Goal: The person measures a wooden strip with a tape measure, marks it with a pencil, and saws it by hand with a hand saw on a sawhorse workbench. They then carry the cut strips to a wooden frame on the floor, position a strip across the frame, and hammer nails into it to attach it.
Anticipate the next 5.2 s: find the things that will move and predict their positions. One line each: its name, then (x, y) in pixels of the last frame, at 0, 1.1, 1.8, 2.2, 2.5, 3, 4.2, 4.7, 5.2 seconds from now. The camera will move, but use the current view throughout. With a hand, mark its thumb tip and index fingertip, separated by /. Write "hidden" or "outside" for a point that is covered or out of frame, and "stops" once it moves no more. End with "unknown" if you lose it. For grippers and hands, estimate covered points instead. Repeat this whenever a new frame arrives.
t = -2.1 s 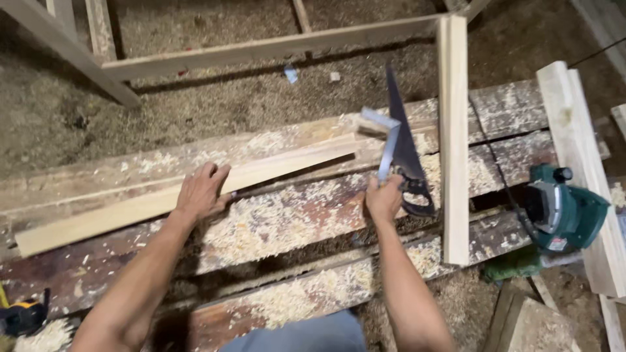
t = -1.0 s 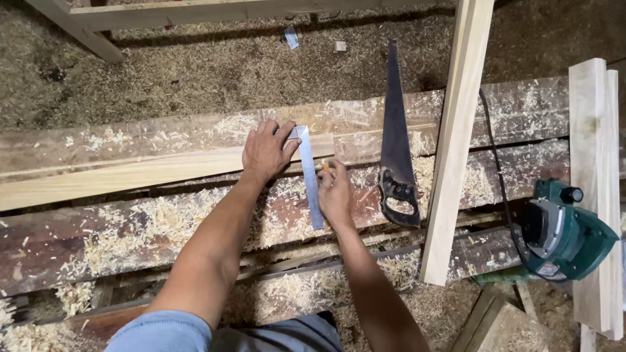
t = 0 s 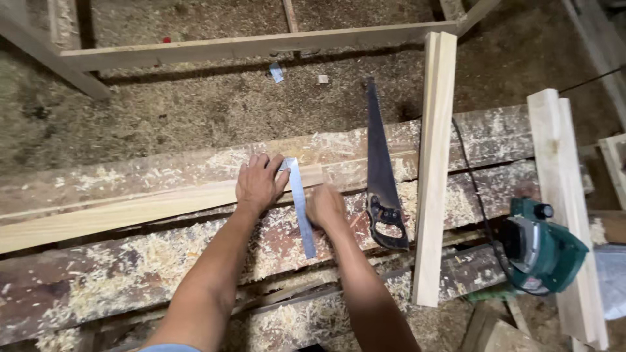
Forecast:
metal try square: (298, 200) (349, 192) stops
hand saw with black handle: (380, 171) (381, 170) (313, 170) (304, 196) (295, 172) (280, 139) (271, 120) (279, 138) (304, 199)
left hand: (287, 173)/(280, 158) (286, 192)/(278, 168) (280, 161)/(270, 152) stops
right hand: (313, 196)/(314, 197) (374, 227)/(386, 227) (340, 220)/(341, 203) (334, 252)/(332, 234) (320, 220)/(317, 207) (311, 200)/(308, 197) (300, 180)/(297, 186) (304, 192)/(302, 190) (309, 222)/(312, 207)

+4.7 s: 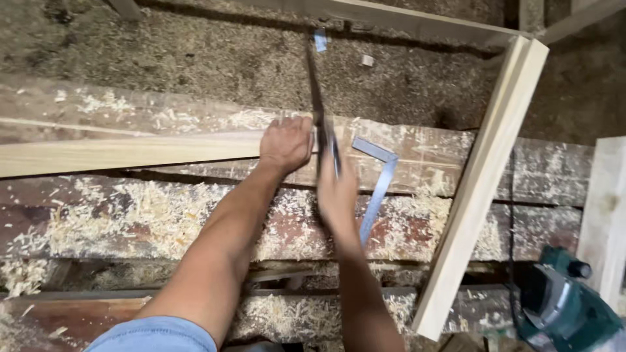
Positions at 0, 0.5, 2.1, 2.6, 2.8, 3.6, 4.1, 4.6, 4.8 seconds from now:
long pale wooden strip: (156, 151) (156, 149) (159, 149) (154, 150) (162, 149) (162, 150) (171, 152) (155, 153) (154, 151)
hand saw with black handle: (319, 110) (327, 185) (329, 185) (329, 209) (314, 100) (312, 98) (314, 122) (321, 197) (310, 110)
right hand: (331, 177)/(327, 174) (326, 211)/(332, 195) (331, 198)/(333, 189) (327, 210)/(331, 191) (330, 174)/(330, 169) (325, 184)/(318, 184) (326, 181)/(329, 164) (327, 228)/(327, 214) (321, 192)/(316, 187)

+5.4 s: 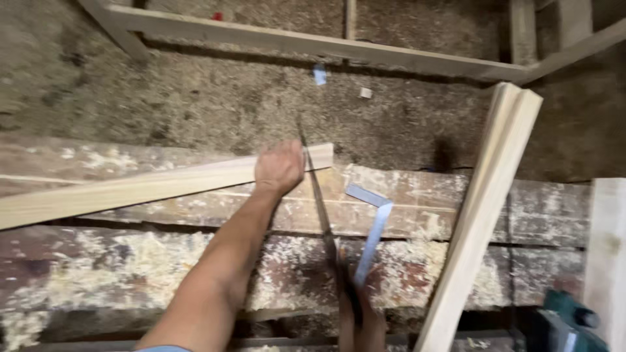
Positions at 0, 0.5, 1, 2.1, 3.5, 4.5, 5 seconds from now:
long pale wooden strip: (152, 187) (149, 186) (151, 186) (167, 235) (141, 230) stops
hand saw with black handle: (326, 227) (313, 184) (307, 155) (406, 231) stops
left hand: (301, 154)/(295, 150) (300, 158)/(292, 152) (298, 154)/(291, 146) (321, 270)/(319, 238) outside outside outside
right hand: (333, 247)/(333, 232) (324, 234)/(321, 226) (321, 212)/(322, 197) (349, 280)/(365, 266) outside outside outside

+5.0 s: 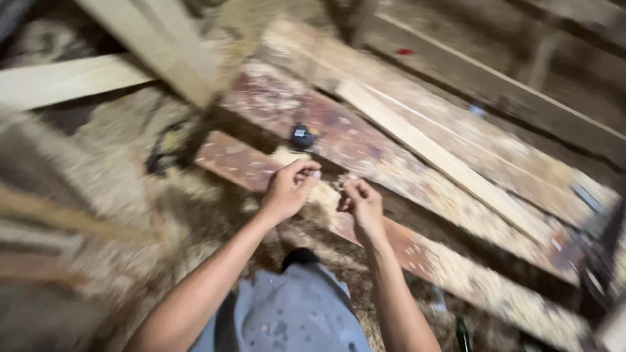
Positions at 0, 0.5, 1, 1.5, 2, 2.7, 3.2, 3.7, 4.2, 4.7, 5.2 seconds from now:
long pale wooden strip: (440, 159) (440, 159) (440, 159) (440, 159) (440, 159) (440, 159) (425, 173) (480, 187) (582, 162) (490, 205) (477, 207)
left hand: (315, 175)/(315, 167) (233, 102)/(238, 81) (199, 37)/(218, 21) outside outside outside (507, 34)/(510, 54) (531, 125)/(526, 139) (593, 148)/(590, 158) (576, 191)/(574, 197) (590, 210)/(587, 216)
right hand: (348, 186)/(343, 188) (289, 120)/(286, 124) (244, 52)/(243, 58) (290, 15)/(287, 19) outside outside/(402, 6) (417, 153)/(408, 174) (449, 143)/(441, 162) (557, 106)/(572, 132) (514, 177)/(509, 193) (520, 196)/(521, 218)

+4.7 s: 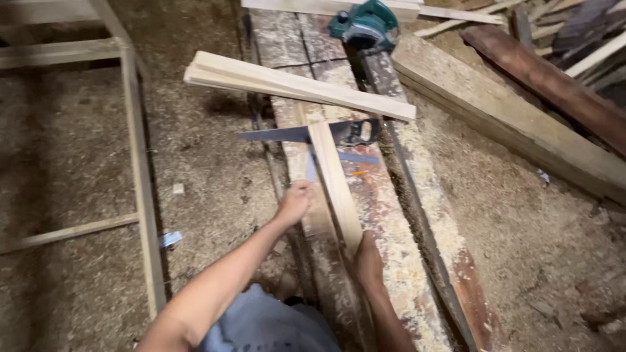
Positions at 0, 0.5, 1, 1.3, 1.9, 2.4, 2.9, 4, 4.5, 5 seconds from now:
claw hammer with dark handle: hidden hidden hidden hidden outside outside outside outside outside (289, 21)
bundle of pale wooden strips: (328, 5) (328, 5) (328, 5) (328, 5) (328, 5) outside (338, 14) (334, 3) (334, 3) (335, 8)
left hand: (316, 188)/(315, 182) (316, 166)/(317, 162) (303, 86)/(299, 78) (295, 43)/(291, 33) (276, 37)/(276, 24) (277, 2)/outside (282, 18)/(280, 21) outside outside (304, 2)/(305, 2)
right hand: (346, 244)/(357, 237) (341, 220)/(356, 209) (324, 101)/(324, 99) (302, 66)/(302, 66) (282, 42)/(279, 45) (273, 26)/(271, 30) (267, 22)/(283, 32) outside outside (281, 26)/(287, 37)

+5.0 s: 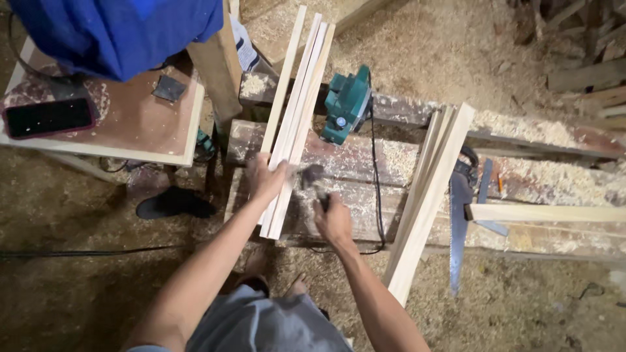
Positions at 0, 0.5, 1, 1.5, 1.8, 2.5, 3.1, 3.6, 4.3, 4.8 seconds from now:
claw hammer with dark handle: (319, 191) (339, 199) (339, 199) (339, 199) (339, 199) (339, 199) (339, 199) hidden hidden hidden
bundle of pale wooden strips: (296, 122) (291, 129) (293, 132) (299, 176) (320, 170) (489, 206) (548, 221) (615, 233) outside outside
left hand: (287, 160)/(270, 155) (252, 151)/(266, 158) (248, 150)/(269, 165) (283, 164)/(302, 165) (297, 180)/(323, 182) (457, 205)/(477, 218) (531, 224)/(544, 228) (596, 225)/(618, 236) outside outside/(613, 193)
right hand: (317, 203)/(326, 199) (286, 191)/(315, 177) (256, 192)/(299, 166) (267, 286)/(309, 248) (258, 318)/(315, 286) (417, 312)/(471, 304) (542, 336)/(573, 311) (622, 334)/outside outside outside

